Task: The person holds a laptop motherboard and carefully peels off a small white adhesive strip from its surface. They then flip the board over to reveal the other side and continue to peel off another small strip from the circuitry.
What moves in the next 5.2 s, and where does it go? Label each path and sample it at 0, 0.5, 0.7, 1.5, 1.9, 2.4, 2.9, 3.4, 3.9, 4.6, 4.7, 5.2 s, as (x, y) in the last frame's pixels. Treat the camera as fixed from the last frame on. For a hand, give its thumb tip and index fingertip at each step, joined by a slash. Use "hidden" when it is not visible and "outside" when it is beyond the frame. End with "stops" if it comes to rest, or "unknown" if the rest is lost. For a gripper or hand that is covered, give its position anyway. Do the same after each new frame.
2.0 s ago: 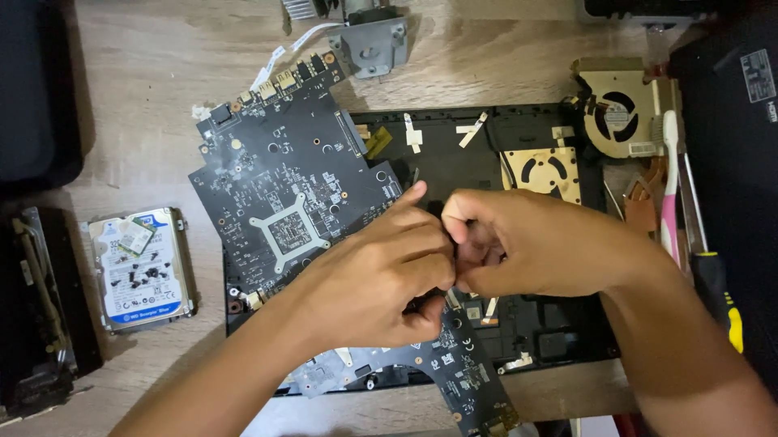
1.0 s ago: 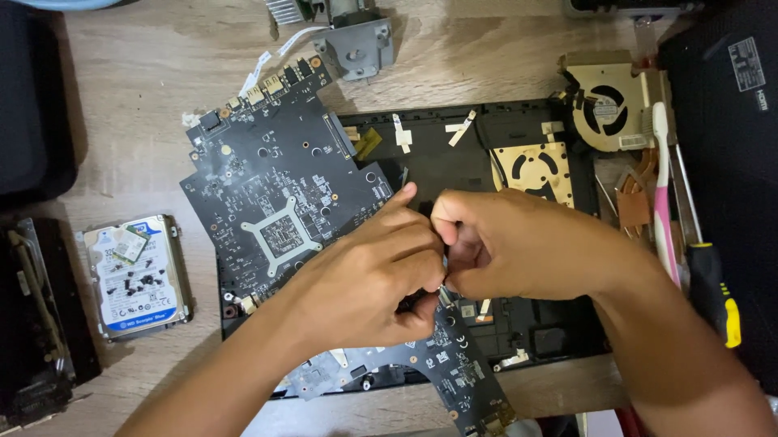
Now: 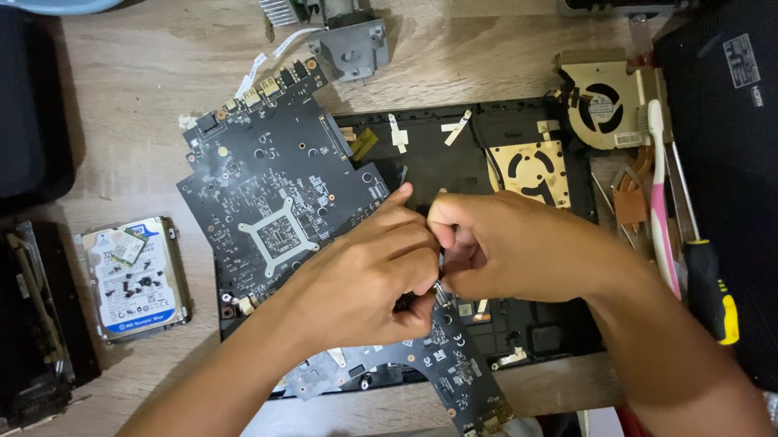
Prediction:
short cable connector with white label: (442, 294) (444, 295) (443, 294) (445, 296) (444, 293) (444, 293) (472, 285) (470, 275) (468, 279) (466, 285) (468, 287) (459, 294)
left hand: (422, 287)/(413, 293) (422, 286)/(410, 294) (422, 289)/(413, 295) (422, 288)/(436, 291) stops
right hand: (461, 283)/(460, 260) (455, 285)/(467, 261) (459, 284)/(466, 260) (474, 281)/(461, 299) (456, 301)/(469, 290) (458, 297)/(469, 290) (494, 280)/(465, 278) (471, 264)/(469, 275) (476, 288)/(465, 288) (465, 286)/(462, 284) (466, 287)/(460, 290) (461, 289)/(469, 281)

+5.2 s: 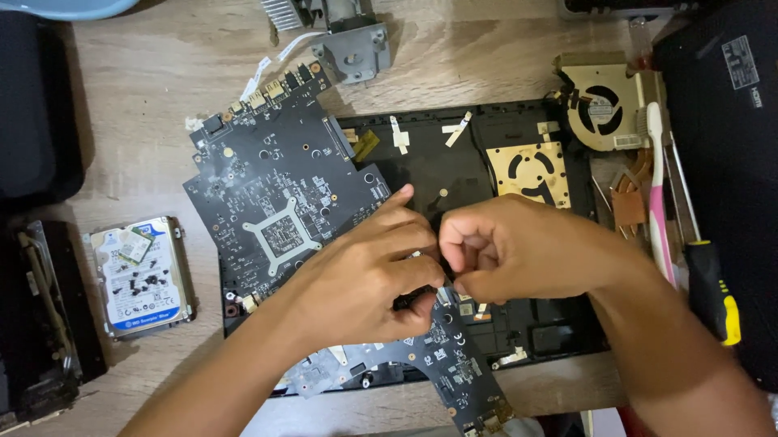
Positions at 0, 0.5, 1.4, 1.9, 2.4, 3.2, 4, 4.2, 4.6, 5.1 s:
right hand: (462, 289)/(469, 281) (463, 284)/(470, 276) (455, 287)/(468, 278) (457, 286)/(468, 277) (453, 290)/(464, 281) (456, 287)/(472, 279) (453, 285)/(475, 279) (450, 287)/(476, 276) stops

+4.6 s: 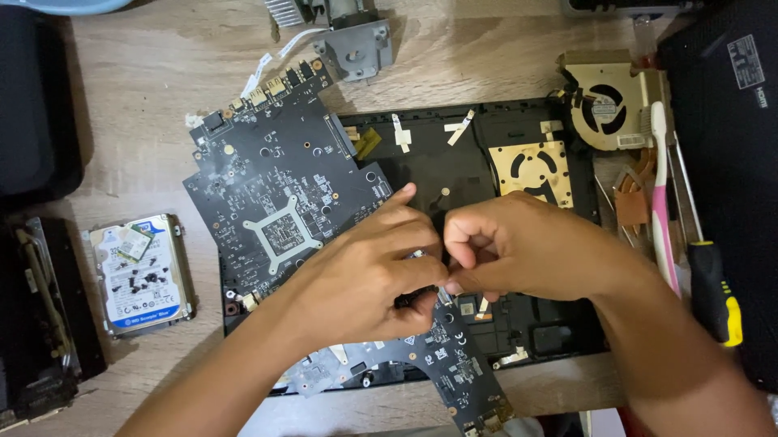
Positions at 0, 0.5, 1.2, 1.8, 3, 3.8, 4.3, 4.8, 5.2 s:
short cable connector with white label: (449, 294) (448, 294) (462, 279) (462, 279) (462, 279) (462, 279) (459, 282) (473, 306) (473, 306)
left hand: (426, 288)/(444, 290) (426, 289)/(444, 290) (419, 281)/(431, 286) (417, 277)/(433, 284) (418, 279)/(430, 284) (421, 283)/(431, 281) (405, 261)/(431, 264) (209, 160)/(157, 143) (229, 162)/(176, 155)
right hand: (448, 289)/(480, 273) (450, 291)/(474, 283) (446, 353)/(457, 310) (442, 341)/(450, 312) (445, 340)/(452, 301) (455, 338)/(467, 288) (470, 293)/(461, 276) (466, 281)/(458, 244) (443, 245)/(432, 197)

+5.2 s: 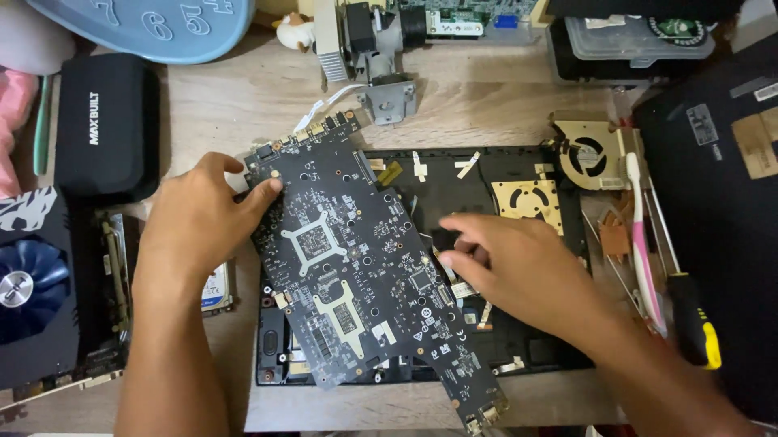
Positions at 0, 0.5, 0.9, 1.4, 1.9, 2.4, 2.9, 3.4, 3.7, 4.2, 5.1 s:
black laptop motherboard: (342, 242) (342, 241) (338, 238) (329, 242) (329, 226) (327, 233) (332, 339) (347, 315) (346, 303) stops
white ribbon cable with blue tip: (445, 266) (452, 224) (489, 227) (485, 226) (450, 251) (450, 251) (454, 275) (437, 235) (453, 238) (478, 262) (469, 260)
left hand: (279, 181)/(235, 175) (275, 179)/(241, 200) (280, 165)/(247, 161) (250, 167)/(232, 159) (245, 144)/(234, 147) (231, 155)/(233, 140) (217, 304)/(194, 294) (237, 292)/(221, 280) (243, 282)/(218, 262) (247, 276)/(216, 253) (249, 273)/(220, 254)
right hand: (447, 258)/(439, 220) (469, 255)/(448, 202) (478, 248)/(461, 197) (472, 241)/(481, 244) (475, 239)/(473, 165) (480, 236)/(464, 222) (444, 259)/(437, 228) (450, 243)/(435, 223) (469, 251)/(449, 224) (488, 250)/(474, 235) (479, 241)/(469, 231)

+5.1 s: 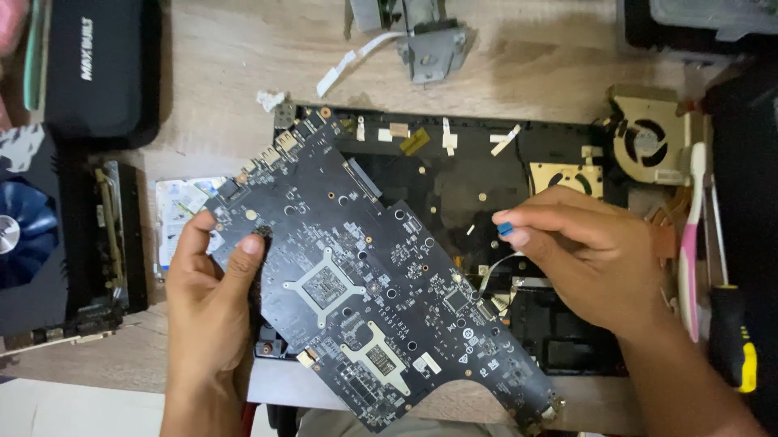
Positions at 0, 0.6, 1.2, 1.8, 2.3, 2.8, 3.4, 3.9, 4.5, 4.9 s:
black laptop motherboard: (354, 276) (356, 276) (350, 276) (348, 274) (339, 276) (354, 276) (380, 260) (403, 238) (405, 246) (431, 252)
white ribbon cable with blue tip: (507, 256) (504, 280) (549, 289) (522, 283) (538, 291) (507, 268) (530, 245) (573, 240) (560, 232) (575, 246)
left hand: (253, 240)/(223, 214) (257, 245)/(212, 211) (252, 244)/(198, 215) (249, 241)/(221, 213) (241, 247)/(189, 219) (274, 259)/(227, 212) (299, 225)/(260, 155) (331, 169)/(310, 87) (334, 171)/(300, 96) (357, 172)/(327, 87)
right hand: (513, 231)/(502, 219) (494, 209)/(470, 198) (498, 232)/(480, 211) (485, 230)/(473, 222) (490, 222)/(477, 206) (486, 232)/(467, 225) (503, 206)/(487, 198) (525, 221)/(525, 213) (519, 223)/(527, 202) (525, 226)/(531, 200)

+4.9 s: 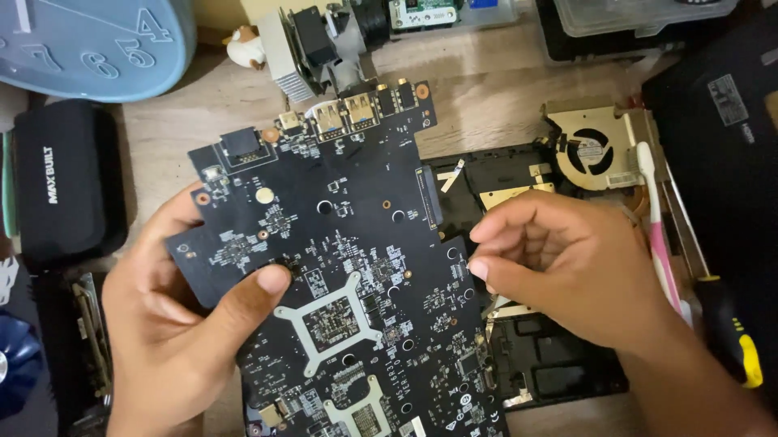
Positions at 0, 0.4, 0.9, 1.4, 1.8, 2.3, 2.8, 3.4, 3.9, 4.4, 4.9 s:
black laptop motherboard: (374, 320) (380, 313) (370, 309) (372, 312) (372, 310) (373, 309) (372, 308) (376, 304) (383, 302) (321, 337) (308, 379)
white ribbon cable with blue tip: (498, 301) (507, 299) (503, 294) (507, 299) (505, 298) (507, 294) (507, 295) (506, 286) (509, 282) (461, 299) (485, 329)
left hand: (281, 265)/(247, 185) (294, 259)/(261, 174) (284, 252)/(262, 185) (281, 262)/(256, 193) (282, 264)/(244, 194) (283, 263)/(245, 194) (284, 261)/(247, 194) (292, 252)/(258, 182) (303, 247)/(274, 180) (211, 302)/(163, 244) (199, 396)/(151, 357)
right hand: (476, 265)/(476, 239) (476, 266)/(476, 239) (476, 268)/(463, 250) (475, 267)/(465, 259) (472, 264)/(471, 245) (469, 267)/(466, 238) (466, 267)/(465, 241) (468, 266)/(456, 225) (474, 265)/(456, 226) (457, 277)/(441, 250) (476, 301)/(457, 297)

